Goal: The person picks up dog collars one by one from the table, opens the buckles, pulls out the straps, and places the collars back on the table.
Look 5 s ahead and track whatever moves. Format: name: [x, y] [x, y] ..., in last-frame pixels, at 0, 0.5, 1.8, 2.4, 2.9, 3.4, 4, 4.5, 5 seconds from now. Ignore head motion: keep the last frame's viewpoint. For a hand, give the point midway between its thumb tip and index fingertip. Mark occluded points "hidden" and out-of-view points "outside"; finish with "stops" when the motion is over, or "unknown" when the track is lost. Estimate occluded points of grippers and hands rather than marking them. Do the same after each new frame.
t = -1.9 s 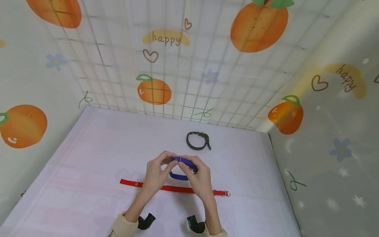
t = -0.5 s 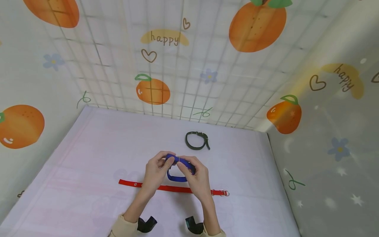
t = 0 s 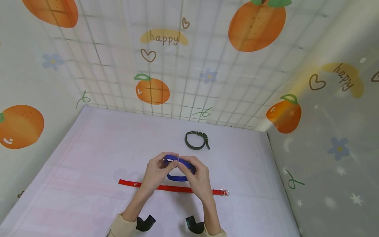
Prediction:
right hand: [190, 160] [191, 159] [193, 158] [194, 161] [196, 162] [199, 161] [193, 157] stops

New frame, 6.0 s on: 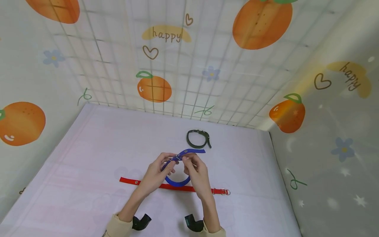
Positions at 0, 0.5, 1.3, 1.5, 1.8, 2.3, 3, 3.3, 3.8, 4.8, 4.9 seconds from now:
right hand: [195, 156] [196, 156] [198, 155] [198, 155] [199, 155] [197, 156] [197, 155] [197, 154] [196, 155] [200, 153] [203, 152]

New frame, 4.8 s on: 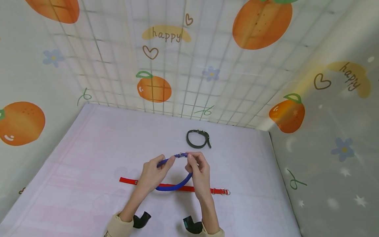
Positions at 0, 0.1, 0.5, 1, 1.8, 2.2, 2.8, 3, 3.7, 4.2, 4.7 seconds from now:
blue dog collar: [174, 174] [174, 174] [176, 180] [176, 184] [174, 174] [173, 168] [171, 171] [172, 174] [172, 179] stops
left hand: [182, 163] [182, 163] [180, 160] [164, 153] [142, 153] [139, 157] [138, 161] [139, 164] [140, 168] [141, 169] [141, 171]
right hand: [199, 153] [203, 152] [213, 150] [219, 149] [235, 153] [235, 159] [233, 166] [233, 170] [231, 179] stops

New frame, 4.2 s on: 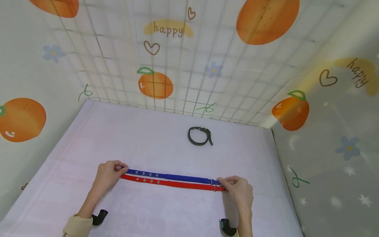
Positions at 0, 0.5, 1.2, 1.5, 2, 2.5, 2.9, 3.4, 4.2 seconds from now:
dark green dog collar: [200, 136] [200, 136] [200, 136] [200, 136] [200, 136] [200, 136] [199, 136] [198, 140] [186, 154]
left hand: [142, 166] [142, 168] [162, 152] [180, 142] [196, 135] [203, 131] [203, 132] [199, 135] [189, 151]
right hand: [234, 178] [234, 179] [234, 171] [235, 159] [228, 143] [220, 138] [218, 139] [218, 141] [207, 154]

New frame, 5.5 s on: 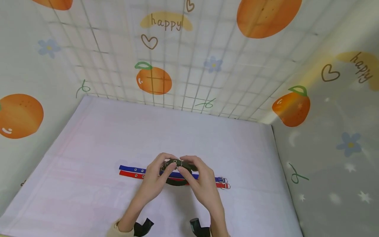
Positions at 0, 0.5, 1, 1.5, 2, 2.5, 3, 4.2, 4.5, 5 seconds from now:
dark green dog collar: [178, 171] [180, 172] [180, 172] [181, 170] [182, 170] [182, 171] [182, 169] [181, 158] stops
left hand: [190, 160] [187, 159] [191, 160] [189, 161] [185, 160] [189, 163] [189, 161] [191, 150] [194, 149] [194, 152]
right hand: [191, 162] [192, 162] [191, 163] [191, 164] [193, 164] [191, 165] [192, 163] [196, 149] stops

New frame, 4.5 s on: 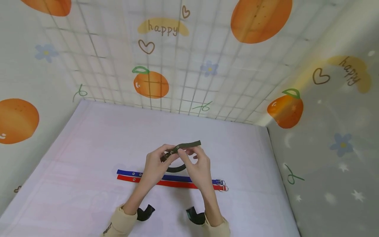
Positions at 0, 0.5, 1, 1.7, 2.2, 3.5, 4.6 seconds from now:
dark green dog collar: [178, 158] [178, 159] [178, 160] [175, 163] [175, 163] [175, 166] [175, 167]
left hand: [191, 151] [191, 154] [192, 154] [189, 151] [188, 151] [187, 153] [184, 157]

